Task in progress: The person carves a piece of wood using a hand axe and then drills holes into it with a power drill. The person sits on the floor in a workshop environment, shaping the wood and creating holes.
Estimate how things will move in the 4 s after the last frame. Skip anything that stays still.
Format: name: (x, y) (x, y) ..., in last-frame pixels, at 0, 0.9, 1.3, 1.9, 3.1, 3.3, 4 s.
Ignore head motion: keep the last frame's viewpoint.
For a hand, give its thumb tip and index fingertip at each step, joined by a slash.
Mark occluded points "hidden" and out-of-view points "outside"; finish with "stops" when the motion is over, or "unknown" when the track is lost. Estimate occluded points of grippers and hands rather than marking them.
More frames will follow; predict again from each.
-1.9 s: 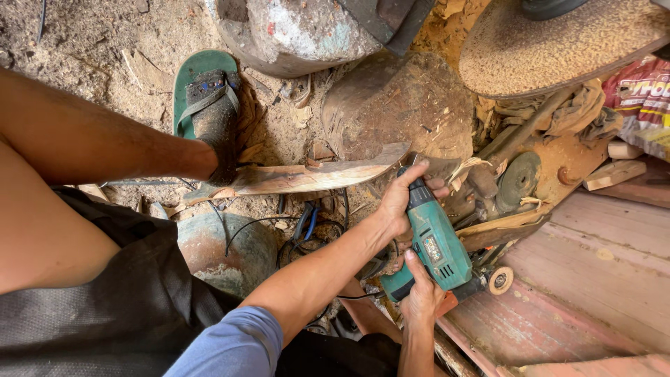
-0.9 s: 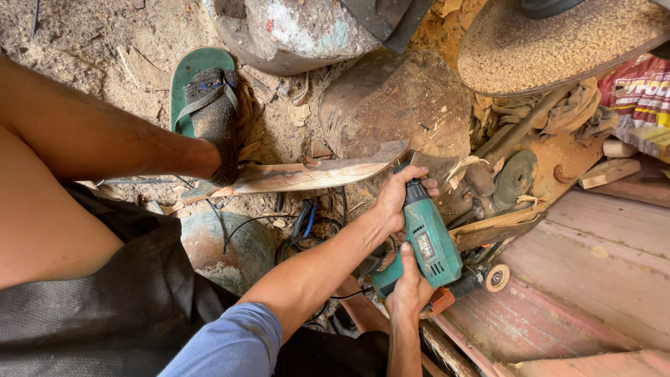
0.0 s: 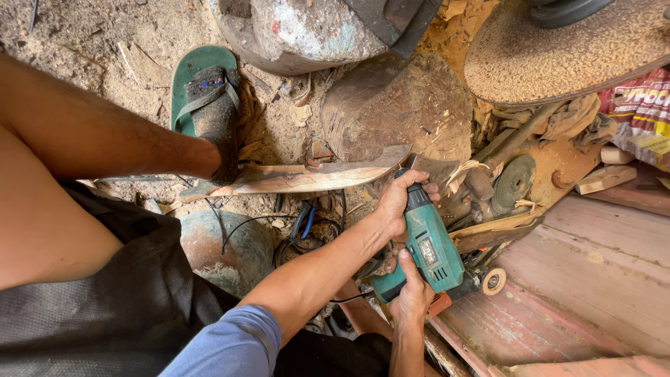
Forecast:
teal power drill: (430, 244) (428, 244) (430, 245) (425, 242) (421, 241) (419, 241) (397, 296)
left hand: (423, 174)/(426, 178) (423, 175)/(426, 178) (424, 175)/(425, 177) (421, 173)/(421, 178) (428, 185)/(428, 198) (430, 193)/(430, 200) (436, 226)/(433, 242)
right hand: (403, 252)/(409, 244) (400, 253)/(409, 244) (401, 252)/(407, 242) (401, 253)/(409, 245) (472, 253)/(473, 228) (440, 174)/(438, 178) (413, 216)/(403, 189)

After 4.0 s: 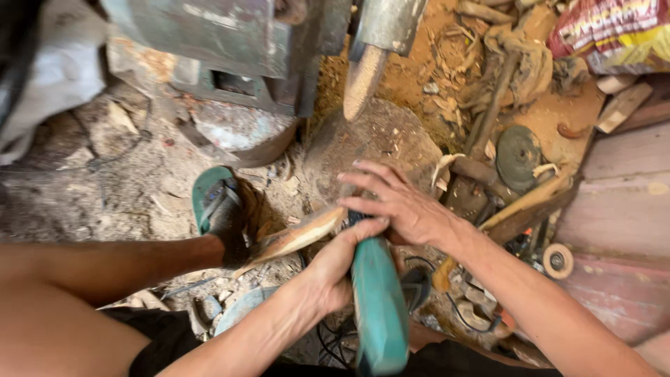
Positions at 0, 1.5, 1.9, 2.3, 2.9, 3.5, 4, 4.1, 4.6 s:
teal power drill: (378, 293) outside outside outside outside outside outside outside outside
long curved carved wood piece: (298, 235) (412, 321) (352, 278) (364, 261) (382, 279) (422, 269) (469, 257) (466, 249) (476, 251)
left hand: (382, 222)/(392, 236) outside outside outside outside (418, 344)/(430, 346) (511, 349)/(520, 305) (524, 326)/(527, 294) (509, 313)/(523, 279)
right hand: (374, 223)/(342, 204) outside outside/(344, 321) (323, 357)/(313, 320) (332, 316)/(354, 326) outside outside outside outside

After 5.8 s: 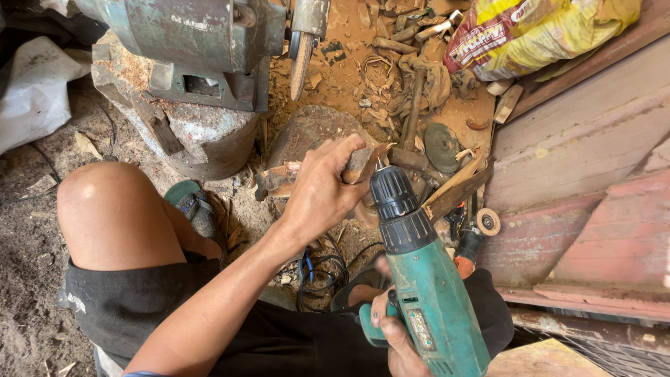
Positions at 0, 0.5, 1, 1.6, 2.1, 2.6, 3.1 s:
teal power drill: (429, 290) (416, 284) (428, 293) (363, 172) (345, 151) (356, 155) (356, 155)
long curved carved wood piece: (362, 167) (350, 172) (327, 175) (293, 184) (308, 170) (325, 166) (325, 166)
left hand: (370, 181)/(376, 154) (361, 190)/(358, 157) (330, 183)/(332, 157) (321, 162)/(302, 154) (325, 162)/(305, 155) (326, 195)/(311, 173) (422, 162)/(406, 158)
right hand: (385, 319)/(415, 275) (378, 310)/(400, 279) (389, 306)/(406, 270) (361, 209)/(381, 168) (349, 182)/(359, 144) (355, 187)/(371, 148) (405, 158)/(427, 148)

